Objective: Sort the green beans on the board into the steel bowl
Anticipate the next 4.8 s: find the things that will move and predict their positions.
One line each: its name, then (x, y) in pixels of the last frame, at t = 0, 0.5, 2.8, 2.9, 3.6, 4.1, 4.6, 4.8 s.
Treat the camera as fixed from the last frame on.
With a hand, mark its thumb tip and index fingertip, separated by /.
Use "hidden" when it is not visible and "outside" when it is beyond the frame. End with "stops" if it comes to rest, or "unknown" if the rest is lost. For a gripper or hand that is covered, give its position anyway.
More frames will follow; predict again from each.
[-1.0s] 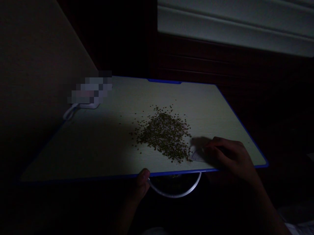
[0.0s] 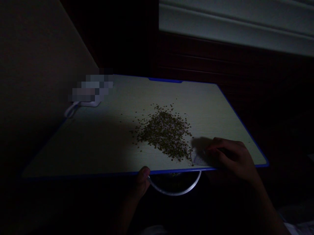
clear plastic scraper: (200, 157) (200, 159) (199, 155) (198, 156) (198, 160) (199, 155) (197, 148) (197, 151)
right hand: (212, 152)/(208, 153) (212, 153)/(208, 155) (212, 151)/(207, 153) (211, 151)/(207, 154) (213, 153)/(208, 156) (210, 152)/(206, 153) (211, 146)/(206, 146) (211, 149)/(206, 149)

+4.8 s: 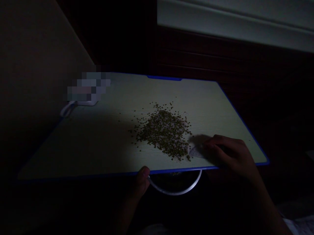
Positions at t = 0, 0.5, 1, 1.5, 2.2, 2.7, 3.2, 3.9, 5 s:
clear plastic scraper: (197, 151) (200, 155) (199, 156) (198, 159) (199, 155) (197, 154) (198, 157) (198, 158) (196, 162)
right hand: (211, 149)/(206, 149) (214, 149)/(209, 150) (212, 151)/(208, 152) (212, 153)/(207, 156) (211, 150)/(207, 151) (211, 150)/(206, 150) (211, 152)/(207, 154) (212, 155)/(207, 157) (210, 156)/(206, 158)

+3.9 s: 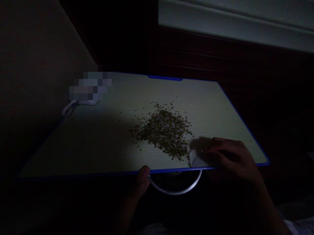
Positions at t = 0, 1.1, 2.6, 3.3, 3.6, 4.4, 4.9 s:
right hand: (212, 154)/(207, 157) (210, 156)/(206, 157) (212, 154)/(207, 154) (211, 155)/(204, 156) (210, 156)/(204, 157) (210, 149)/(205, 149) (211, 152)/(206, 152)

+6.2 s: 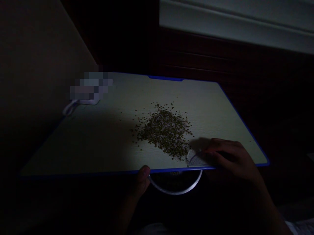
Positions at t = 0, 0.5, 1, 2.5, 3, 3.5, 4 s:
clear plastic scraper: (196, 157) (195, 161) (197, 152) (197, 147) (198, 156) (197, 151) (196, 156)
right hand: (209, 154)/(204, 155) (210, 156)/(204, 157) (210, 149)/(206, 149) (211, 147)/(205, 145) (212, 151)/(207, 152) (211, 148)/(206, 149) (211, 151)/(205, 152)

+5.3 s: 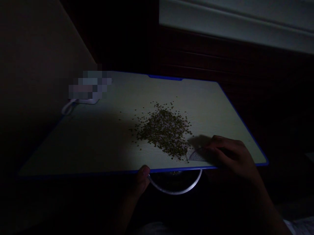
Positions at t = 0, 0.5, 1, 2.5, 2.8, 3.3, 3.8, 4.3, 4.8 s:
clear plastic scraper: (196, 154) (196, 153) (196, 155) (196, 156) (195, 158) (195, 154) (195, 154) (192, 157) (192, 162)
right hand: (211, 150)/(206, 151) (210, 151)/(203, 151) (212, 151)/(207, 153) (210, 153)/(204, 154) (210, 154)/(204, 155) (207, 150)/(202, 150) (210, 153)/(201, 150) (208, 156)/(198, 153) (208, 160)/(197, 156)

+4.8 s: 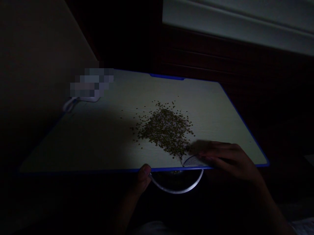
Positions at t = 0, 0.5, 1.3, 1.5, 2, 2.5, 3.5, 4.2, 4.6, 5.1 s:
clear plastic scraper: (192, 161) (195, 153) (193, 149) (195, 150) (195, 155) (199, 149) (198, 155) (197, 159) (196, 148) (195, 156)
right hand: (208, 160)/(198, 155) (212, 153)/(204, 150) (211, 149)/(203, 145) (212, 151)/(204, 148) (212, 153)/(204, 151) (214, 149)/(207, 147) (213, 153)/(205, 152) (213, 156)/(205, 155) (212, 149)/(205, 147) (213, 154)/(204, 152)

